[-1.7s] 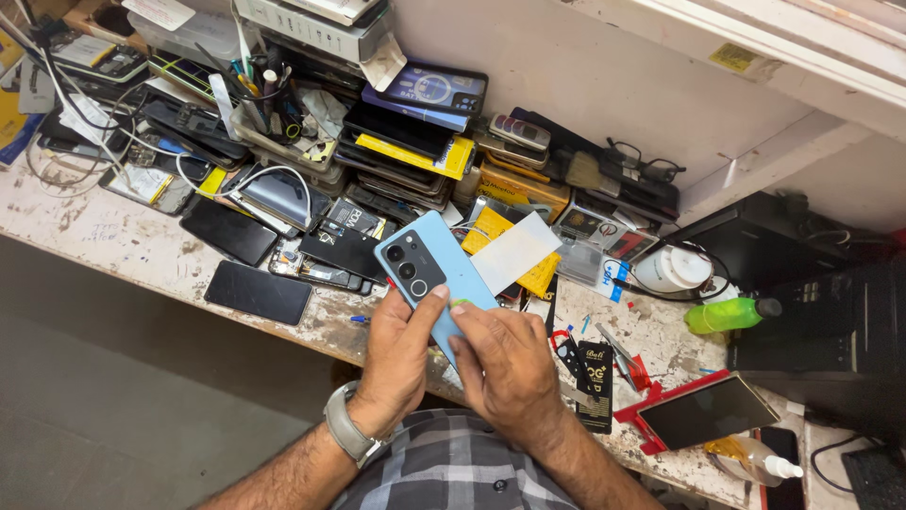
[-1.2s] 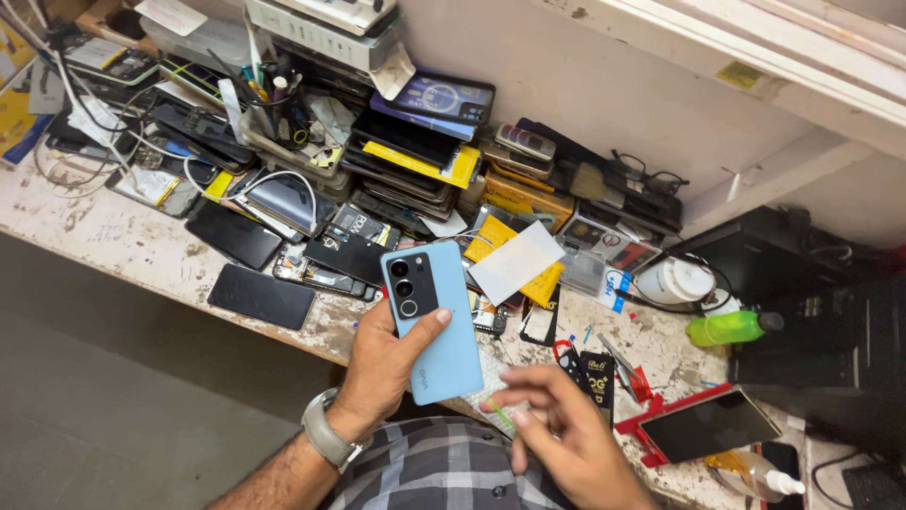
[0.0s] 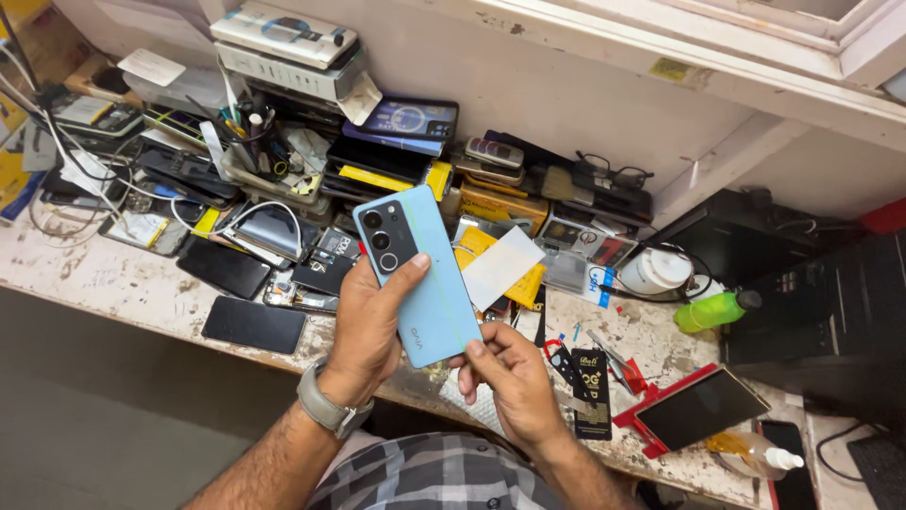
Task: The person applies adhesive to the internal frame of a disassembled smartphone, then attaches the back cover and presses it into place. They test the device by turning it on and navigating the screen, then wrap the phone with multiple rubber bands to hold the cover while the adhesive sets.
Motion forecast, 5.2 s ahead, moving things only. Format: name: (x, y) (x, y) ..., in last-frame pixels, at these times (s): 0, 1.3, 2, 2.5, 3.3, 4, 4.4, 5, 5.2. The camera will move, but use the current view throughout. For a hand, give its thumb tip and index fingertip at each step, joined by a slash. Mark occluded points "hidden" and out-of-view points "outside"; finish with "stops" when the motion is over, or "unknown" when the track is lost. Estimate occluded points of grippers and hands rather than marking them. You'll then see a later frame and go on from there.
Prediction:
light blue smartphone: (418, 276) (346, 157) (498, 367) (486, 364) (472, 374) (459, 316) (453, 292) (439, 297) (441, 307)
green rubber band: hidden (402, 189) (537, 377) (527, 367) (491, 391) (484, 318) (474, 286) (459, 284) (462, 294)
left hand: (420, 260)/(426, 252) (324, 136)/(304, 99) (467, 385)/(480, 350) (469, 378)/(485, 347) (484, 379)/(494, 311) (467, 302)/(467, 266) (448, 273)/(445, 238) (448, 290)/(430, 246) (451, 300)/(432, 252)
right hand: (476, 345)/(463, 348) (582, 374)/(603, 354) (619, 497)/(512, 335) (527, 469)/(525, 351) (535, 277)/(530, 301) (556, 282)/(556, 283) (501, 378)/(530, 347) (497, 347)/(505, 334) (497, 342)/(500, 343)

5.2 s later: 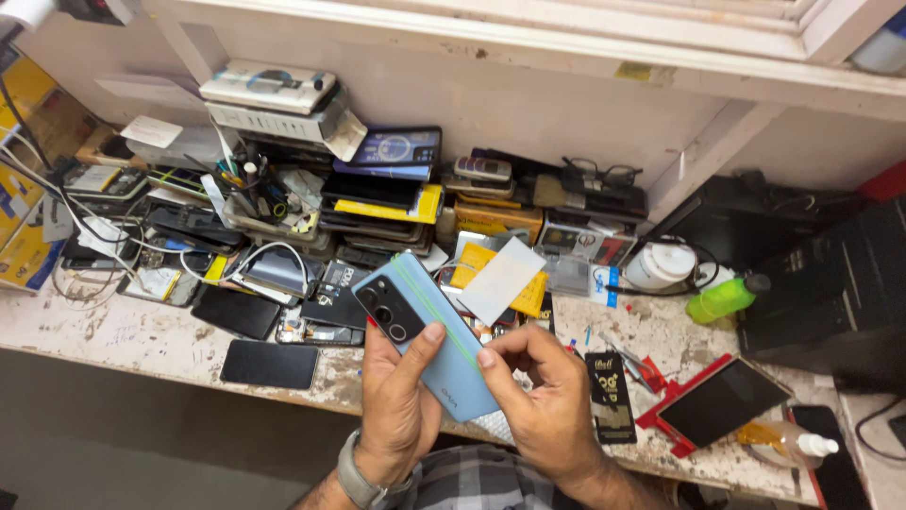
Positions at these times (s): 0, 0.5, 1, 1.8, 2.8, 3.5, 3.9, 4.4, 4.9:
light blue smartphone: (429, 336) (463, 313) (374, 311) (387, 370) (414, 361) (413, 314) (402, 289) (420, 279) (349, 208)
green rubber band: (447, 320) (472, 295) (349, 304) (360, 340) (385, 335) (383, 302) (377, 301) (399, 291) (335, 234)
yellow-green rubber band: hidden hidden hidden (460, 351) (513, 428) (450, 340) (438, 308) (448, 281) (465, 277)
left hand: (435, 328)/(414, 285) (405, 292)/(403, 263) (378, 283)/(384, 259) (382, 344)/(385, 332) (413, 336)/(413, 314) (410, 292)/(408, 271) (389, 261)/(384, 244) (407, 256)/(397, 234) (311, 184)/(307, 156)
right hand: (489, 362)/(493, 363) (502, 330)/(507, 324) (472, 244)/(471, 248) (461, 359)/(460, 352) (531, 431)/(516, 401) (455, 390)/(459, 316) (484, 368)/(470, 366) (479, 343)/(471, 341) (664, 379)/(617, 394)

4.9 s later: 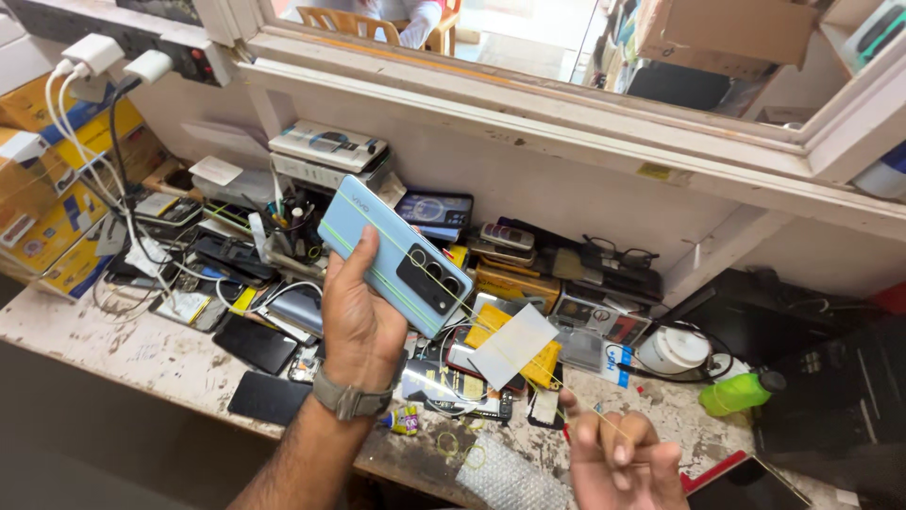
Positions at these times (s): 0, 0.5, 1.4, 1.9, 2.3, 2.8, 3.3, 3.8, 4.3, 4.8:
light blue smartphone: (395, 255) (436, 331) (496, 441) (494, 441) (489, 438) (497, 444) (422, 389) (406, 418) (415, 447) (431, 485)
green rubber band: (379, 276) (403, 323) (479, 438) (477, 440) (479, 439) (487, 444) (402, 385) (392, 403) (401, 446) (428, 450)
yellow-green rubber band: (488, 330) (460, 369) (533, 437) (519, 440) (518, 438) (534, 448) (436, 390) (419, 416) (424, 443) (445, 439)
yellow-green rubber band: hidden hidden hidden hidden hidden hidden hidden (489, 450) outside hidden
left hand: (369, 230)/(367, 208) (432, 327)/(425, 271) (483, 458)/(487, 423) (476, 452)/(486, 425) (481, 454)/(486, 427) (487, 457)/(488, 439) (422, 381)/(421, 355) (404, 408)/(411, 387) (415, 419)/(431, 403) (441, 453)/(469, 458)
right hand: (670, 450)/(624, 462) (586, 468)/(516, 388) outside/(519, 425) (580, 481)/(582, 420) (525, 455)/(526, 427) (521, 480)/(505, 440) (543, 411)/(541, 400) (488, 469)/(488, 460) outside (482, 446)/(471, 411)

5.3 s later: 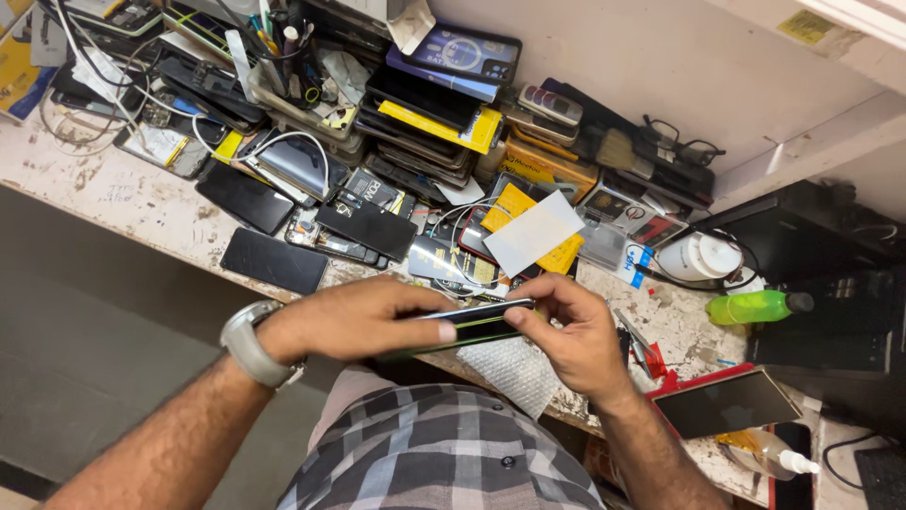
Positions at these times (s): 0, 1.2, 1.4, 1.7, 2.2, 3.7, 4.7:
light blue smartphone: (460, 326) (458, 343) (459, 320) (464, 337) (458, 366) (453, 333) (472, 347)
green rubber band: (460, 341) (465, 364) (470, 338) (470, 358) (474, 390) (453, 362) (490, 362)
yellow-green rubber band: (474, 322) (449, 323) (421, 322) (487, 295) (456, 351) (475, 306) (440, 345)
yellow-green rubber band: hidden (542, 281) (495, 313) (474, 322) (466, 355) (484, 323) (527, 334)
left hand: (448, 330)/(459, 325) (460, 307)/(470, 317) (450, 286)/(464, 302) (456, 310)/(461, 315) (452, 393)/(496, 360) (462, 359)/(482, 359) (481, 325)/(515, 333)
right hand: (511, 317)/(512, 302) (651, 295)/(554, 227) (553, 380)/(534, 327) (498, 344)/(496, 331) (492, 384)/(482, 373) (513, 376)/(518, 362) (712, 416)/(667, 376)

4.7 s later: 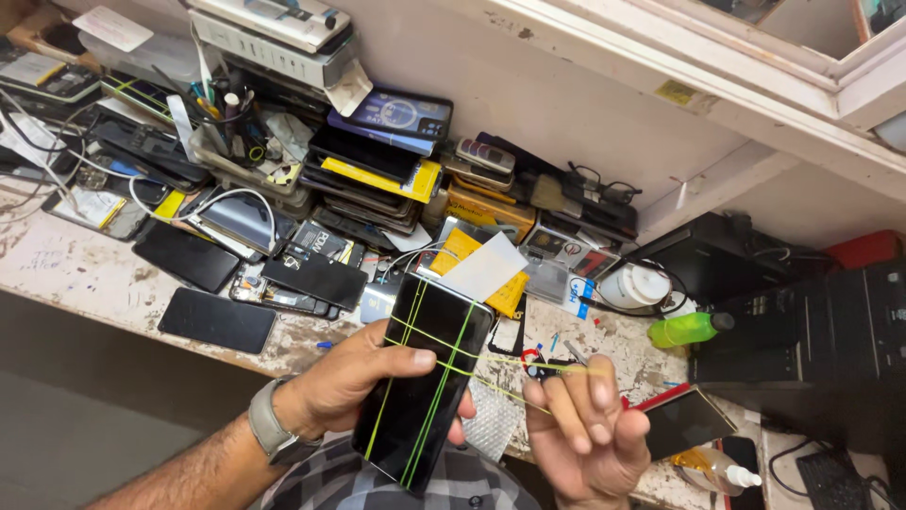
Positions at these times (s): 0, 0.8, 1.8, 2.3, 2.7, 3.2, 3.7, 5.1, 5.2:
light blue smartphone: (422, 380) (393, 390) (392, 391) (326, 338) (316, 342) (336, 343) (379, 319) (459, 392) (458, 396)
green rubber band: (439, 392) (386, 412) (402, 403) (344, 345) (337, 341) (354, 342) (397, 315) hidden hidden
yellow-green rubber band: (392, 380) (440, 372) (355, 391) (305, 345) (299, 351) (317, 350) (368, 340) hidden hidden
yellow-green rubber band: (474, 366) (450, 379) (431, 354) (338, 301) (315, 304) (333, 304) (357, 280) hidden hidden
yellow-green rubber band: hidden hidden hidden hidden hidden (455, 330) (464, 424) hidden hidden
left hand: (428, 357)/(463, 365) (424, 409)/(424, 411) (418, 367)/(441, 370) (339, 319)/(351, 315) (317, 326)/(341, 313) (334, 330)/(353, 315) (367, 304)/(386, 285) (442, 418)/(459, 381) (443, 418)/(465, 374)
right hand: (638, 427)/(598, 395) (466, 469)/(462, 400) (468, 368)/(488, 342) (421, 370)/(422, 362) (424, 358)/(431, 353) (448, 343)/(454, 339) (464, 419)/(459, 413) (486, 415)/(482, 382) (482, 411)/(479, 380)

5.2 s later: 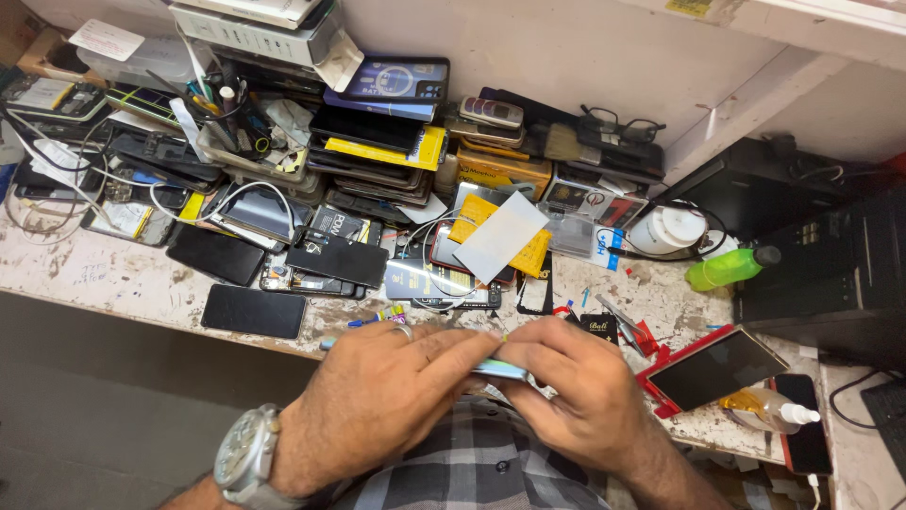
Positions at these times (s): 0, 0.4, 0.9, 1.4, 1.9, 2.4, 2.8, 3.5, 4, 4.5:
light blue smartphone: (474, 366) (413, 350) (424, 365) (459, 387) (425, 348) (449, 340) (445, 361) (454, 343) (416, 308) (451, 333)
green rubber band: hidden (391, 337) (403, 351) (468, 382) (433, 292) (419, 328) (487, 346) (488, 331) (423, 241) (476, 294)
yellow-green rubber band: hidden (421, 335) (434, 353) (435, 358) (437, 362) (461, 342) (461, 381) (456, 364) (426, 318) (465, 360)
yellow-green rubber band: hidden (393, 412) (400, 421) (395, 412) (390, 402) (432, 396) hidden hidden (381, 358) (395, 370)
yellow-green rubber band: hidden (557, 307) (560, 326) (495, 376) (487, 342) (515, 315) (511, 359) (479, 350) (498, 311) (486, 322)
left hand: (460, 389)/(479, 343) (405, 280)/(430, 279) (420, 302)/(445, 302) (478, 406)/(476, 375) (430, 315)/(441, 297) (427, 297)/(447, 282) (452, 360)/(473, 334) (455, 340)/(455, 321) (416, 263)/(432, 259) (453, 313)/(480, 286)
right hand: (502, 379)/(495, 347) (573, 321)/(564, 280) (562, 347)/(619, 236) (505, 418)/(527, 260) (566, 385)/(565, 382) (715, 354)/(664, 328) (524, 427)/(493, 316) (485, 451)/(481, 354) (564, 397)/(575, 389) (614, 391)/(542, 296)

